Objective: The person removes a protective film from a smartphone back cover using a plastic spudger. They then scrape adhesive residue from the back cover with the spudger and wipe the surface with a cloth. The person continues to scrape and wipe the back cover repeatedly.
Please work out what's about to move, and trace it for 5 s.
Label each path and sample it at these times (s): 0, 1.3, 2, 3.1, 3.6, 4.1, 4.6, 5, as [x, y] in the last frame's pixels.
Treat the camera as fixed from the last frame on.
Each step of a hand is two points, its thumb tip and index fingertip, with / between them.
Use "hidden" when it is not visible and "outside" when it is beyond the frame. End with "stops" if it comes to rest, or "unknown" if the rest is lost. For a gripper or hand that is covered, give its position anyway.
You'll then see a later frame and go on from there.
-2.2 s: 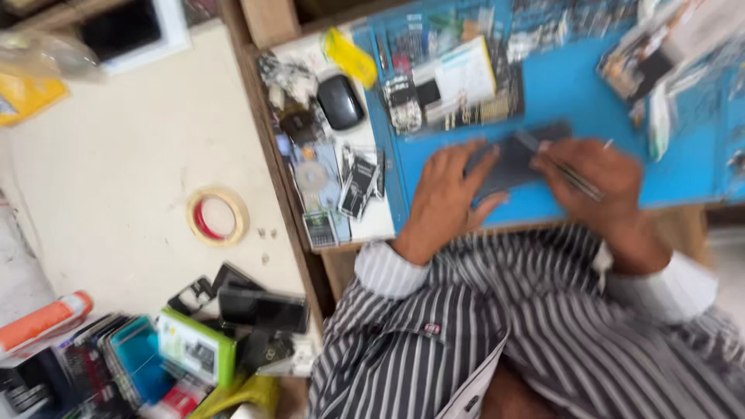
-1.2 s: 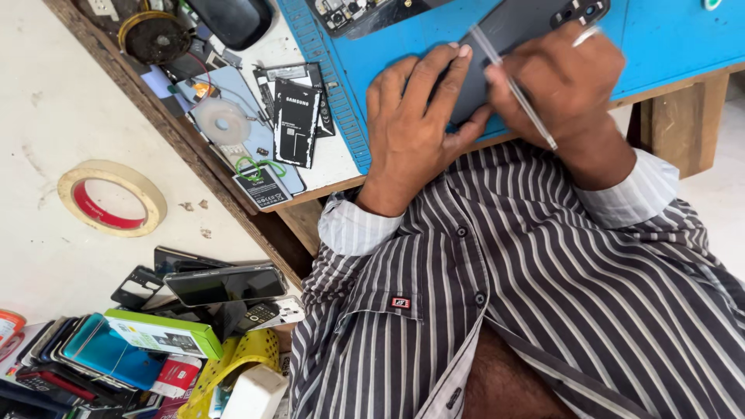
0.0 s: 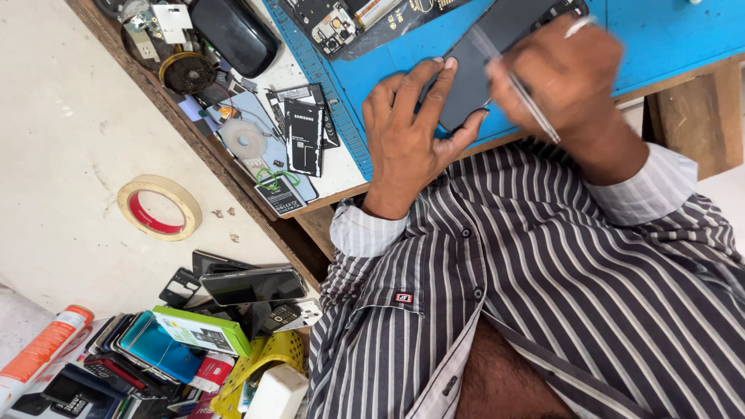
metal tweezers (flat-ended scraping tool): [516, 85] [524, 81] [525, 80] [544, 66] [543, 68] [552, 66] [556, 65] [544, 71]
right hand: [488, 71]/[512, 75] [510, 57]/[537, 61] [515, 57]/[537, 64] [525, 50]/[541, 49] [527, 54]/[543, 55] [531, 43]/[545, 44] [543, 48]/[551, 44] [518, 53]/[539, 48]

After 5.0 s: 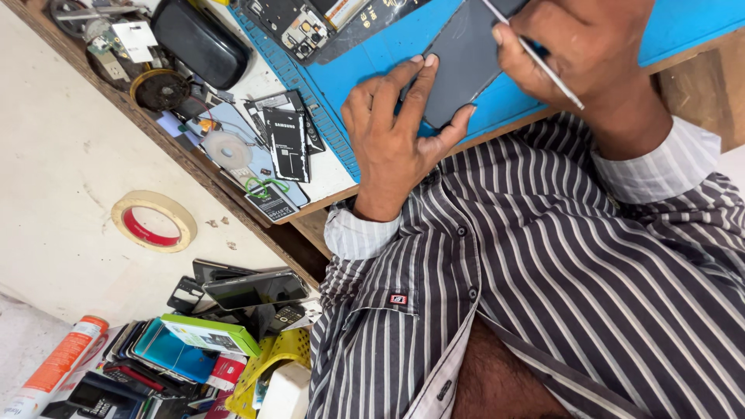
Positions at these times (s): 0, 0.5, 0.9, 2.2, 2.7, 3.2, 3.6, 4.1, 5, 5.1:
dark grey phone back cover: [474, 45] [476, 44] [478, 40] [478, 43] [479, 41] [477, 40] [475, 39] [473, 40] [441, 27] [444, 37]
metal tweezers (flat-ended scraping tool): [532, 52] [531, 51] [547, 46] [552, 41] [576, 28] [536, 46] [521, 48] [544, 12] outside outside
left hand: [471, 107]/[431, 63] [471, 106]/[433, 62] [473, 106]/[435, 60] [474, 107]/[435, 61] [471, 107]/[433, 63] [472, 108]/[433, 63] [469, 109]/[430, 65] [465, 106]/[426, 56] [460, 87]/[434, 18] [460, 84]/[442, 15]
right hand: [503, 35]/[524, 29] [506, 36]/[527, 33] [519, 29]/[537, 29] [524, 23]/[530, 20] [537, 10]/[540, 12] [510, 26]/[534, 31] [500, 22]/[529, 34] outside outside outside

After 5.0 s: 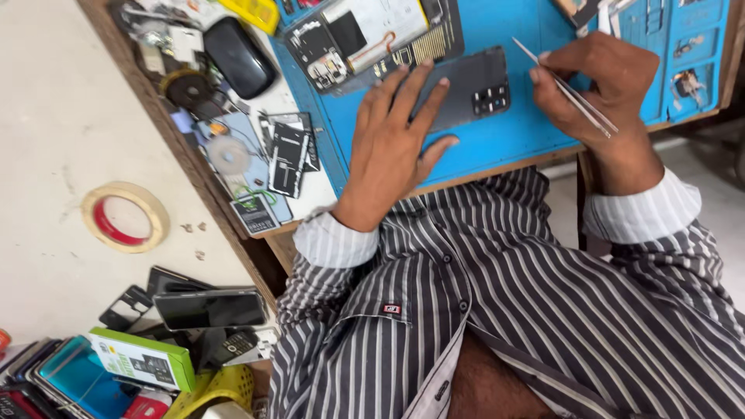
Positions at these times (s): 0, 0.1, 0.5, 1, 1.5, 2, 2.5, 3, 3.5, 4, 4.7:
dark grey phone back cover: [445, 93] [446, 101] [437, 105] [436, 108] [435, 109] stops
metal tweezers (flat-ended scraping tool): [565, 87] [560, 94] [552, 100] [545, 97] [536, 101] [542, 97] [535, 94] [510, 90] [495, 85] [484, 90] [467, 98]
left hand: [451, 142]/[441, 84] [452, 140]/[448, 84] [432, 141]/[456, 98] [434, 140]/[456, 104] [433, 142]/[454, 105] [433, 143]/[454, 106] [433, 144]/[451, 105] [433, 146]/[432, 111] stops
right hand: [538, 74]/[548, 67] [530, 81]/[542, 72] [526, 105]/[532, 87] [521, 109]/[524, 90] [515, 109]/[517, 94] [522, 108]/[522, 93] [509, 105]/[512, 91] [487, 100]/[489, 86] [471, 97]/[472, 81] [462, 96]/[460, 83] [446, 104]/[443, 90]

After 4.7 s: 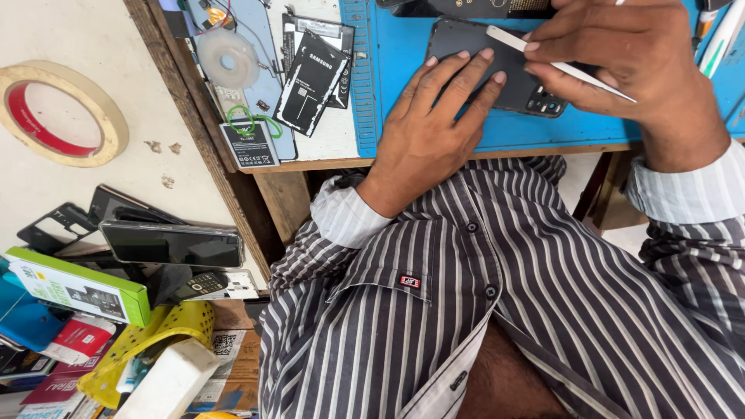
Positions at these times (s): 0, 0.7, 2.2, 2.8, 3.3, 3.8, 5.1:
metal tweezers (flat-ended scraping tool): [561, 65] [578, 63] [560, 58] [532, 59] [541, 58] [545, 58] [497, 44]
right hand: [528, 66]/[535, 48] [545, 65]/[553, 49] [526, 58]/[531, 43] [506, 60]/[508, 44] [508, 57]/[513, 42] [515, 55]/[519, 42] [480, 44]/[476, 32]

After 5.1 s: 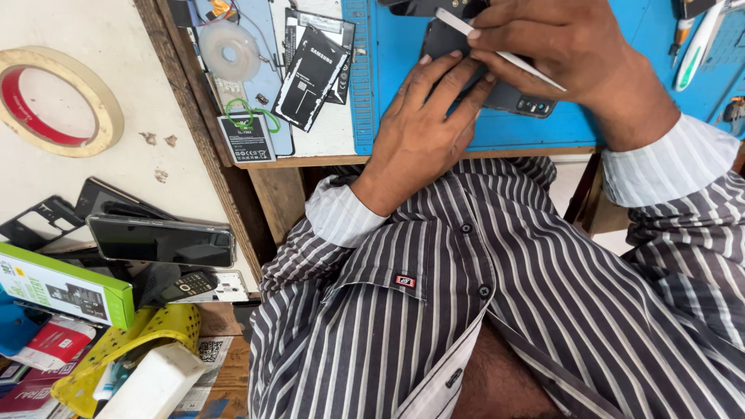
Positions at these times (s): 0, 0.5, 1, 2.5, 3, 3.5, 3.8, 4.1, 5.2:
metal tweezers (flat-ended scraping tool): [502, 51] [511, 53] [528, 57] [494, 56] [499, 59] [499, 58] [492, 53] [494, 60] [498, 65]
left hand: [471, 110]/[491, 74] [472, 114]/[490, 75] [474, 110]/[493, 73] [471, 113]/[484, 84] [471, 112]/[481, 86] [470, 114]/[483, 81] [471, 112]/[482, 82] [471, 112]/[479, 88] [472, 115]/[478, 91]
right hand: [485, 51]/[482, 38] [489, 54]/[489, 42] [492, 49]/[498, 38] [470, 55]/[470, 44] [463, 56]/[467, 48] [462, 54]/[464, 48] [460, 53]/[458, 44] [454, 57]/[458, 47] [457, 59]/[462, 49]

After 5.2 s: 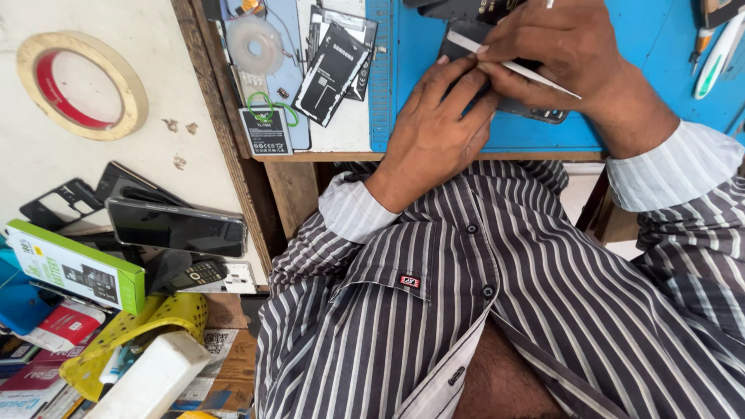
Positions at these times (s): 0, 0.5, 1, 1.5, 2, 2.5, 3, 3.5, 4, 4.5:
dark grey phone back cover: [508, 70] [507, 67] [507, 66] [506, 62] [523, 77] [531, 68] [524, 67] [510, 70] [506, 78] [521, 66]
metal tweezers (flat-ended scraping tool): [513, 66] [508, 58] [516, 56] [519, 41] [668, 58] [647, 82] [629, 77] [623, 82] [625, 80] [623, 76]
left hand: [486, 116]/[493, 91] [484, 113]/[494, 88] [483, 112]/[494, 85] [483, 110]/[501, 74] [468, 85]/[473, 48] [451, 46]/[456, 10] [444, 34]/[443, 11] [424, 26]/[409, 16] [413, 62]/[402, 50] [521, 58]/[533, 32]
right hand: [472, 59]/[478, 49] [473, 53]/[477, 45] [476, 54]/[480, 43] [493, 39]/[489, 28] [601, 60]/[620, 36] [583, 122]/[628, 72] [564, 119]/[609, 56] [554, 123]/[602, 60] [561, 114]/[600, 55] [588, 83]/[605, 49]

